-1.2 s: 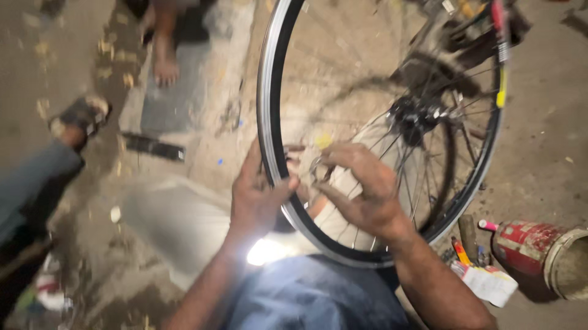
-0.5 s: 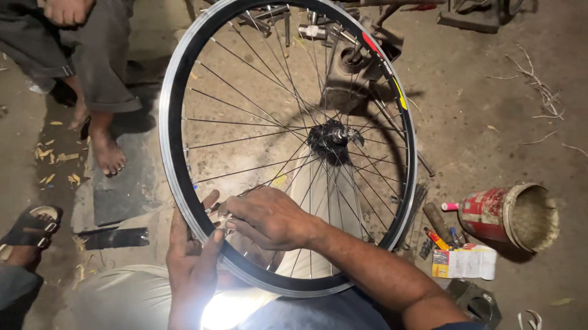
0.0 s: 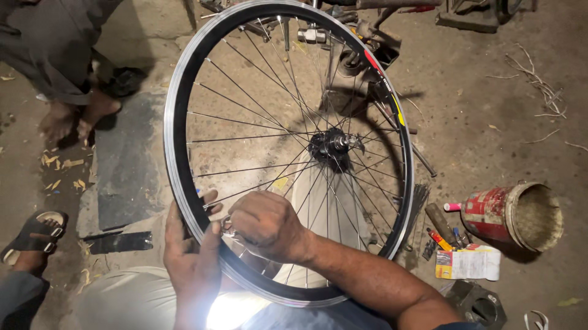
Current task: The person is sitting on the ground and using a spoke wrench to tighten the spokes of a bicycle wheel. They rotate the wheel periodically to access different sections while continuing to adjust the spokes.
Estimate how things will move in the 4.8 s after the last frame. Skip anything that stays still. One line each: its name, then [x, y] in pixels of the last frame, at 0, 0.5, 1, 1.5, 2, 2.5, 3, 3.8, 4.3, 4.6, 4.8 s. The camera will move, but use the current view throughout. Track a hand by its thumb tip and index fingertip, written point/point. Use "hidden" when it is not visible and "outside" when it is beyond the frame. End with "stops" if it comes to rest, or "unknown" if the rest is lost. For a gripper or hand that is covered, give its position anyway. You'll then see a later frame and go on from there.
bicycle wheel with black and silver rim: [296, 151] [313, 155] [303, 152] [297, 151] [307, 146] [290, 151] [293, 152] [309, 147] [304, 148] [313, 145] [321, 141]
round metal spoke wrench: [228, 225] [241, 222] [241, 212] [257, 199] [239, 222] [228, 221] [235, 220] [235, 233] [238, 232] [242, 227] [245, 227]
left hand: [219, 227]/[187, 196] [244, 241]/[226, 217] [243, 242]/[214, 210] [231, 231]/[187, 188] [238, 236]/[196, 190] [227, 230]/[191, 186] [220, 224]/[188, 188] [226, 237]/[191, 207] [230, 239]/[193, 202] [240, 242]/[198, 199] [243, 242]/[203, 204]
right hand: [228, 228]/[242, 225] [236, 230]/[246, 220] [240, 231]/[243, 222] [266, 214]/[244, 201] [240, 221]/[235, 212] [234, 226]/[222, 208] [235, 240]/[230, 225] [242, 250]/[239, 234] [240, 248]/[239, 235] [242, 245]/[243, 230] [249, 245]/[249, 229]

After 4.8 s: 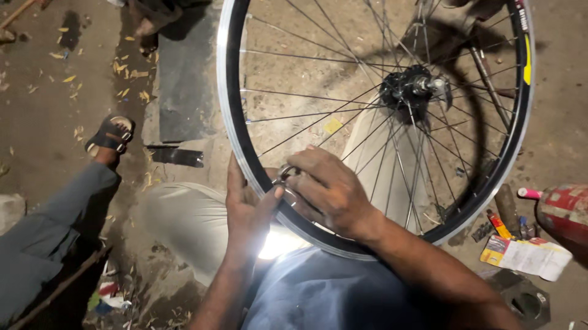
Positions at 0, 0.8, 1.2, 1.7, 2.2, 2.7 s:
bicycle wheel with black and silver rim: [380, 87] [363, 102] [359, 92] [358, 97] [363, 101] [352, 104]
left hand: [280, 189]/[240, 144] [270, 166]/[224, 108] [270, 166]/[227, 107] [269, 169]/[227, 108] stops
right hand: [289, 194]/[290, 178] [295, 173]/[280, 163] [301, 181]/[286, 157] [296, 188]/[286, 170] [292, 178]/[282, 157] [295, 190]/[290, 173]

